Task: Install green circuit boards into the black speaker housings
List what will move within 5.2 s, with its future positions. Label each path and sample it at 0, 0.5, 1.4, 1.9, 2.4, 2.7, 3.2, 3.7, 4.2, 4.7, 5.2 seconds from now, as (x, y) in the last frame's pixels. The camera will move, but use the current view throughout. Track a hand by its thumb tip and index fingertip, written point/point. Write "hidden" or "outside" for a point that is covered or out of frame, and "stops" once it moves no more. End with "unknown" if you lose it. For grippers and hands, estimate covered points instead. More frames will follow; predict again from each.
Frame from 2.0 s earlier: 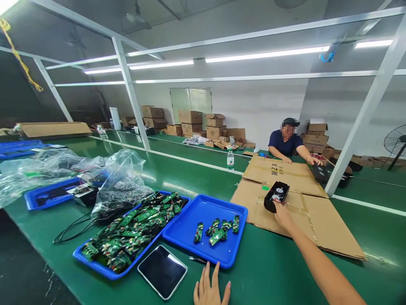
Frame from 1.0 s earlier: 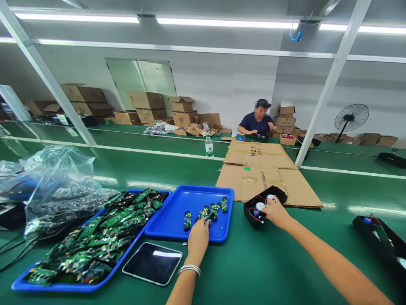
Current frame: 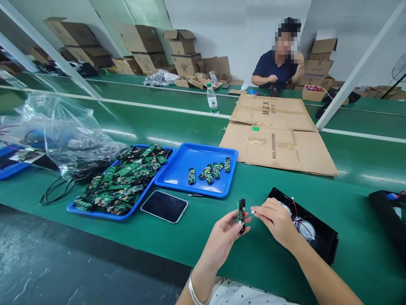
green circuit board: (242, 215) (249, 215) (246, 223) (249, 225) (265, 218) (272, 219) (277, 221) (278, 222) (272, 210) (277, 214) (281, 214)
left hand: (243, 222)/(244, 210) (253, 220)/(252, 210) (259, 228)/(258, 212) (269, 225)/(263, 216) (283, 220)/(277, 205) (283, 220)/(283, 205) (282, 221)/(289, 208) (287, 218)/(295, 213) (282, 208)/(281, 199) (285, 211)/(286, 199) (286, 213)/(292, 203)
right hand: (257, 213)/(251, 211) (258, 212)/(255, 214) (301, 215)/(292, 213) (312, 220)/(307, 222) (292, 219)/(290, 223) (293, 222)/(287, 222) (293, 222)/(287, 223) (289, 220)/(284, 218) (297, 217)/(294, 213) (294, 221)/(289, 223) (292, 220)/(286, 223)

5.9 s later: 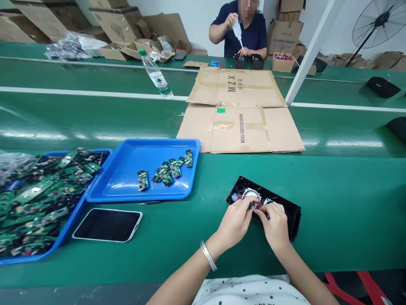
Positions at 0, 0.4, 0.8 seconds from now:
green circuit board: (254, 205) (247, 200) (240, 200)
left hand: (251, 208)/(259, 202) (248, 205)/(251, 196) (251, 200)/(243, 212)
right hand: (256, 207)/(259, 214) (278, 207)/(279, 197) (261, 221)/(265, 195)

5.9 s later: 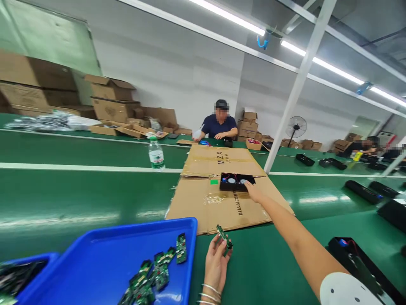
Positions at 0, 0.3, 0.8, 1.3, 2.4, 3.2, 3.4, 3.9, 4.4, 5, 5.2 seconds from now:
black speaker housing: (237, 182) (237, 187) (284, 281) (302, 284) stops
green circuit board: (224, 238) (214, 239) (223, 240) (227, 272) hidden hidden hidden outside outside outside outside
left hand: (225, 240)/(220, 236) (218, 241)/(213, 237) (225, 239)/(223, 239) (229, 279)/(226, 267) unknown
right hand: (243, 193)/(243, 187) (243, 197)/(244, 194) outside outside/(272, 297) outside/(250, 300) unknown

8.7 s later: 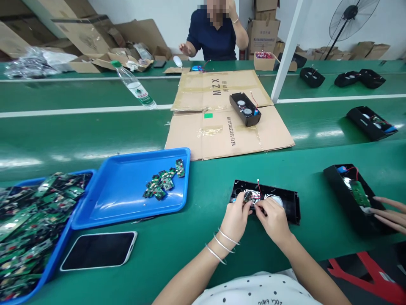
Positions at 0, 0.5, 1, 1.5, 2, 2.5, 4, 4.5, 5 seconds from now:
green circuit board: (248, 198) (248, 199) (250, 203) (249, 198) (250, 199) (253, 199) (253, 198) (258, 205) (254, 211)
left hand: (252, 202)/(253, 200) (251, 204)/(253, 201) (251, 206)/(258, 203) (251, 203)/(251, 198) (250, 203)/(250, 198) (255, 202)/(254, 196) (255, 204)/(253, 189) (252, 194)/(246, 205) (251, 210)/(249, 206)
right hand: (258, 205)/(256, 210) (256, 207)/(255, 213) (256, 205)/(254, 201) (255, 203)/(256, 197) (263, 196)/(262, 187) (265, 210)/(260, 209) (260, 205)/(258, 200) (274, 203)/(267, 200) (278, 196)/(273, 189)

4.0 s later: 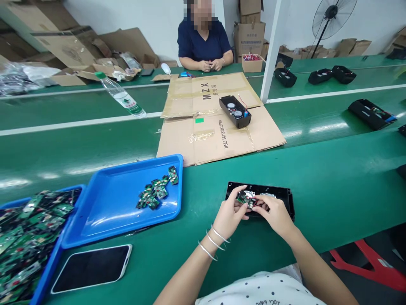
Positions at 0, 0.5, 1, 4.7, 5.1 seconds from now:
black speaker housing: (260, 202) (260, 202) (255, 201) (352, 189) (352, 189)
green circuit board: (246, 199) (252, 205) (248, 212) hidden hidden
black speaker housing: (235, 112) (235, 112) (235, 112) (262, 213) (255, 225)
green circuit board: hidden hidden hidden (196, 221) (212, 225)
left hand: (249, 204)/(247, 189) (245, 195)/(240, 207) (245, 211)/(243, 207) (208, 221)/(206, 215) (212, 228)/(220, 220)
right hand: (255, 205)/(252, 200) (267, 202)/(261, 199) (271, 194)/(266, 188) (245, 222)/(249, 221) (253, 225)/(249, 226)

